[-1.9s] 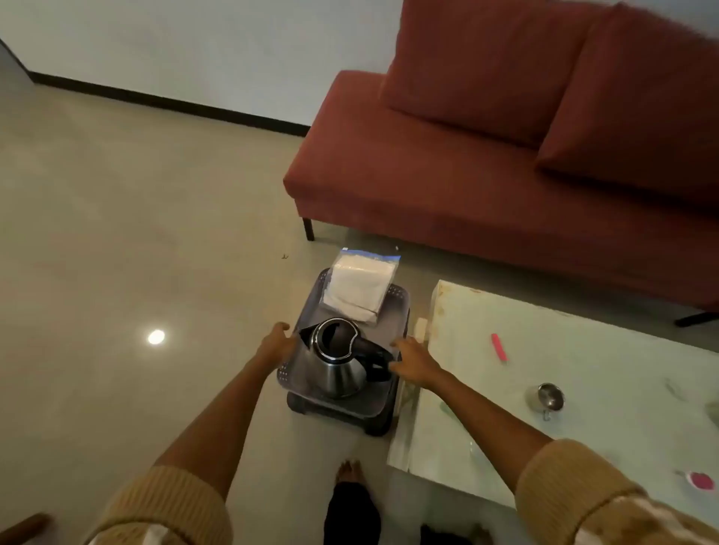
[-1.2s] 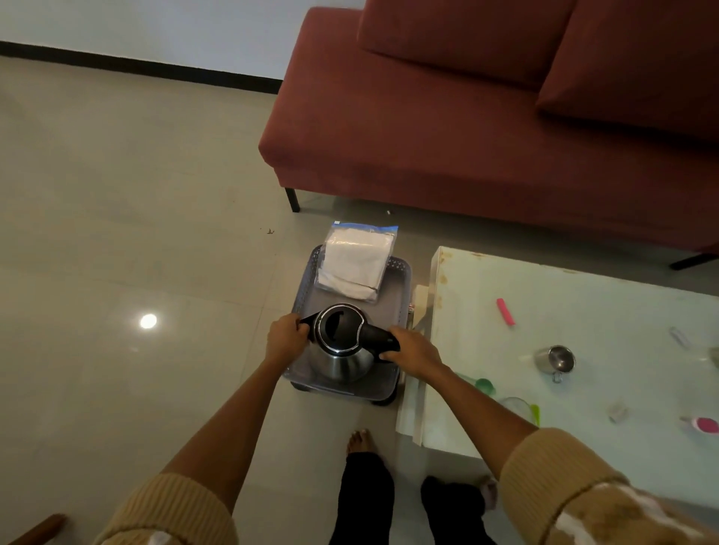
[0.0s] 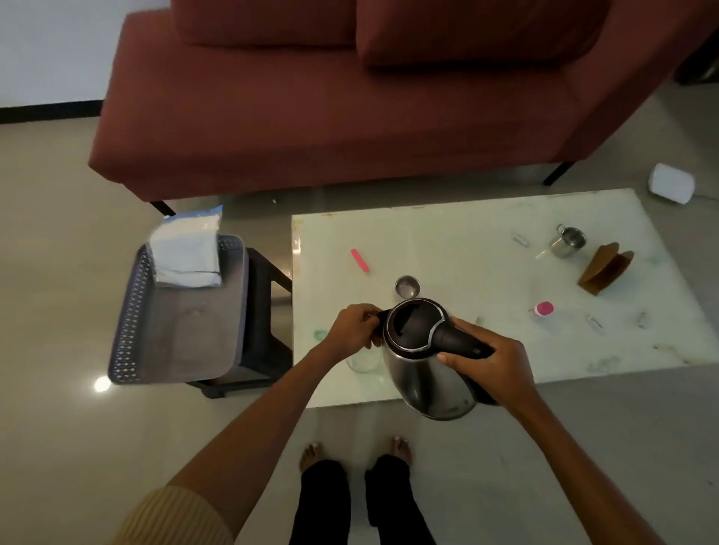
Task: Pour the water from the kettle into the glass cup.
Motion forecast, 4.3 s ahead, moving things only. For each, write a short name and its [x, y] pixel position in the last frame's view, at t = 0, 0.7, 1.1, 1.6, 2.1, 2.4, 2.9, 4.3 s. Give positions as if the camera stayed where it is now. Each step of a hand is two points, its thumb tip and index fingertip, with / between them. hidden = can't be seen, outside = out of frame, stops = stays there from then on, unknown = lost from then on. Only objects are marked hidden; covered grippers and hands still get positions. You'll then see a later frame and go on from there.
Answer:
steel electric kettle with black handle: [429, 357] [417, 370] stops
left hand: [370, 320]/[383, 326] [372, 377]/[350, 335] [368, 375]/[350, 331] stops
right hand: [438, 359]/[450, 319] [421, 375]/[434, 341] [415, 373]/[423, 340] [405, 368]/[412, 337] [403, 366]/[411, 336] [401, 361]/[409, 332] stops

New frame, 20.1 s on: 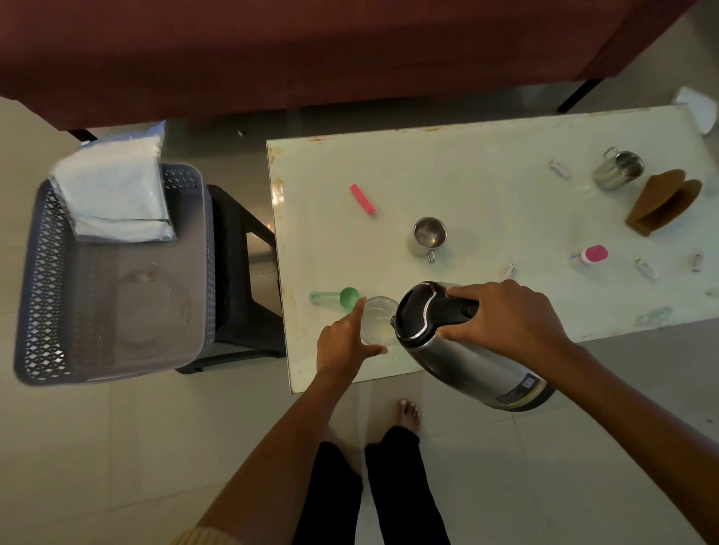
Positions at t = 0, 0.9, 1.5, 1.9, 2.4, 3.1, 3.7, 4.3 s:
right hand: [434, 324]/[443, 282] [433, 323]/[442, 283] [433, 321]/[441, 281] [432, 321]/[440, 280] [431, 320]/[440, 281] [429, 320]/[439, 279] [432, 320]/[441, 281] [459, 332]/[465, 285]

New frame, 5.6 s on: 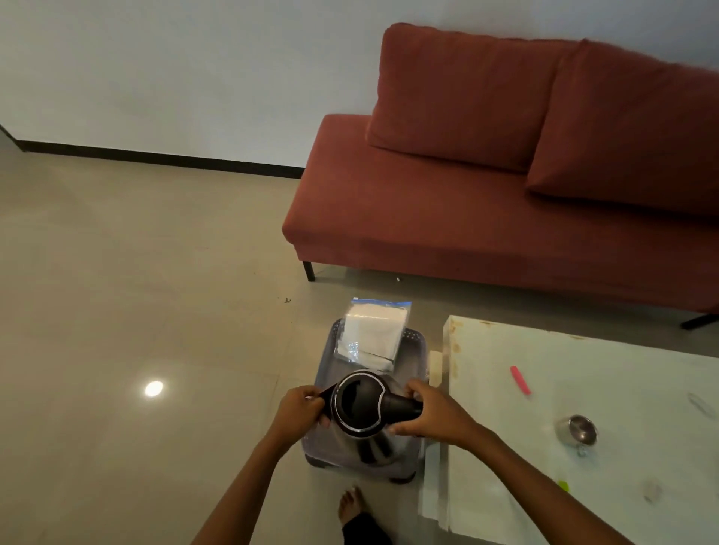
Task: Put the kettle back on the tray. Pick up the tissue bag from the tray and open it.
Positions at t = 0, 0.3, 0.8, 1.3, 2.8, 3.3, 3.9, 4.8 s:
clear tissue bag with blue zip: [374, 333] [374, 333] [374, 333] [374, 333] [551, 438] outside outside [658, 517]
left hand: [317, 407]/[330, 411] [321, 403]/[330, 403] [320, 396]/[322, 395] [318, 365]/[321, 359] [592, 450]/[594, 460] outside outside [678, 475]/[702, 482]
right hand: [390, 432]/[402, 402] [397, 426]/[399, 402] [399, 428]/[395, 415] [395, 335]/[396, 335] [617, 465]/[628, 468] outside outside outside

